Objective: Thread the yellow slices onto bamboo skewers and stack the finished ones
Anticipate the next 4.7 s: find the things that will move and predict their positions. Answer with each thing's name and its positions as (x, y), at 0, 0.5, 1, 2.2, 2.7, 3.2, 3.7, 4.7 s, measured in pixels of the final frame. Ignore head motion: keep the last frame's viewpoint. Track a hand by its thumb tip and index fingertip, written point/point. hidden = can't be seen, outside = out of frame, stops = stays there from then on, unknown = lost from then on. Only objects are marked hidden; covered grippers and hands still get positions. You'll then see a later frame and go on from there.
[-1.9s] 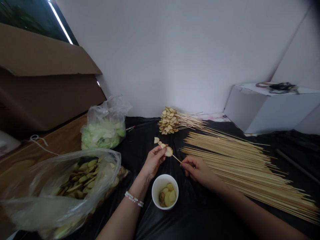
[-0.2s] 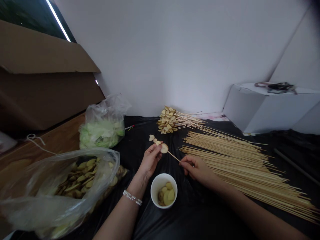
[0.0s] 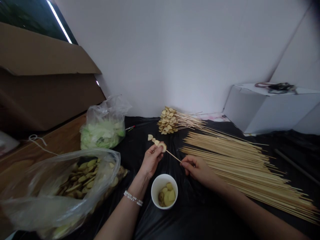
bamboo skewer loaded with yellow slices: (166, 149) (164, 146) (200, 119) (181, 114) hidden hidden hidden hidden
left hand: (163, 147)/(163, 143) (163, 146)/(164, 146) (166, 149)/(168, 149) (166, 150)/(167, 150) (167, 150)/(168, 150) (167, 151)/(168, 149) (168, 151)/(169, 150) (140, 167)/(144, 157)
right hand: (181, 163)/(181, 167) (183, 160)/(183, 164) (209, 136)/(207, 137) (194, 121)/(190, 120) unknown

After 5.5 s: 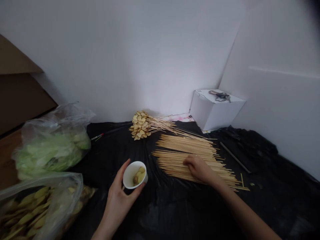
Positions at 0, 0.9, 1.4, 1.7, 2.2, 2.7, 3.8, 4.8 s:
white paper cup: (134, 176) (144, 176) (144, 176) (144, 175) (134, 166) (145, 171) (147, 166) (132, 169)
thin bamboo skewer: hidden hidden (154, 159) (151, 169) (155, 161) (159, 169) (156, 157) (150, 156)
handful of yellow slices: (139, 176) (144, 176) (143, 174) (143, 175) hidden hidden (150, 181) (118, 185)
left hand: (141, 183)/(128, 162) (145, 184)/(138, 166) (141, 184)/(137, 166) (144, 185)/(135, 166) (129, 171)/(128, 161) (127, 160)/(139, 156) (144, 165)/(149, 162) (126, 166)/(126, 171)
right hand: (190, 164)/(184, 166) (183, 167)/(180, 168) (161, 165)/(157, 163) (151, 170)/(148, 168) (150, 171)/(150, 158) (148, 178)/(152, 170) (148, 165)/(151, 156) (148, 161)/(152, 156)

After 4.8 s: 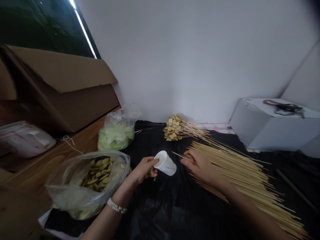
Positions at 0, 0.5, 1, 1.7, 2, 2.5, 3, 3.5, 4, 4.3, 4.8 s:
white paper cup: (166, 163) (171, 168) (171, 171) stops
thin bamboo skewer: (183, 157) (177, 158) (175, 163) (179, 158) (179, 159) (178, 160) (178, 159) (179, 159) (179, 158) stops
handful of yellow slices: (152, 173) (147, 167) (159, 154) (164, 157) (164, 157) (164, 157) (163, 158) stops
left hand: (162, 159)/(160, 163) (153, 154)/(158, 157) (156, 148)/(161, 143) (165, 155)/(166, 145) (163, 150)/(167, 147) (164, 156)/(166, 146) (165, 150)/(165, 149) (163, 150)/(162, 151) (164, 150)/(165, 146) (161, 149)/(162, 147) (163, 149)/(162, 148)
right hand: (182, 160)/(185, 157) (177, 161)/(178, 159) (175, 162)/(175, 165) (182, 161)/(182, 163) (182, 162)/(181, 163) (183, 162)/(182, 165) (183, 161)/(181, 164) (183, 161)/(182, 163) (183, 160)/(182, 162) (184, 160)/(182, 160) (185, 160)/(180, 157)

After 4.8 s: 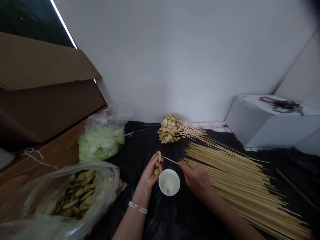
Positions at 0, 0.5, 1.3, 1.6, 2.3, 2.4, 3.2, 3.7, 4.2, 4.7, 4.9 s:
handful of yellow slices: (157, 166) (157, 168) (155, 170) (155, 170) hidden hidden (157, 173) hidden hidden hidden hidden
left hand: (159, 155)/(158, 153) (160, 156)/(160, 153) (161, 156)/(161, 153) (161, 156)/(161, 153) (162, 158)/(162, 155) (162, 158)/(162, 155) (162, 155)/(163, 154) (162, 155)/(162, 155) (163, 156)/(164, 155) (165, 157)/(165, 155) (165, 157)/(166, 156)
right hand: (184, 168)/(179, 164) (185, 168)/(179, 163) (185, 168)/(179, 163) (185, 168)/(179, 163) (185, 170)/(179, 165) (185, 171)/(179, 166) (182, 169)/(178, 164) (185, 169)/(182, 173) stops

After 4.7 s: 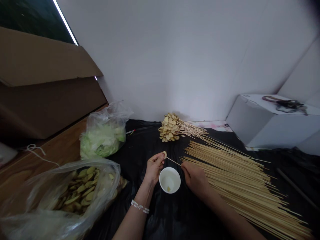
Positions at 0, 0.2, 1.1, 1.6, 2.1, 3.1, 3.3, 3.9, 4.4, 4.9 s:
white paper cup: (170, 180) (170, 180) (170, 180) (170, 180) (170, 180) (170, 180) (170, 180) (170, 180) (175, 189) (178, 213)
half-moon yellow slice: (165, 155) (165, 155) (163, 154) (163, 154) (165, 154) (165, 155) (165, 155) (166, 154) (171, 158) (168, 157)
left hand: (165, 155)/(166, 154) (166, 155)/(166, 154) (162, 152)/(164, 153) (164, 153)/(165, 154) (165, 153)/(167, 156) (165, 153)/(167, 155) (165, 154)/(168, 156) (167, 154)/(168, 158) (172, 158)/(172, 163) (170, 157)/(171, 161)

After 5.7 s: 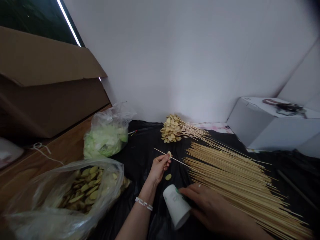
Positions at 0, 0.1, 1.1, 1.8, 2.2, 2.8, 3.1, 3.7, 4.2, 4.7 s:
white paper cup: (177, 206) (176, 205) (172, 188) stops
handful of yellow slices: hidden hidden hidden (166, 167) (160, 157) (157, 158) stops
half-moon yellow slice: (169, 155) (169, 155) (171, 157) (175, 157) (178, 158) (178, 159) (178, 159) (177, 166) stops
left hand: (170, 155)/(172, 157) (170, 155)/(172, 157) (171, 156)/(173, 160) (168, 154)/(171, 156) (162, 158)/(163, 148) (156, 153)/(161, 153) (156, 155)/(163, 151) (152, 155)/(156, 148) (153, 155)/(157, 148) (155, 153)/(162, 149)
right hand: (195, 208)/(181, 195) (192, 202)/(181, 197) (180, 165)/(178, 168) (183, 162)/(181, 166) (186, 163)/(184, 168) (186, 164)/(184, 168) (186, 164)/(183, 167) (185, 168)/(185, 174) stops

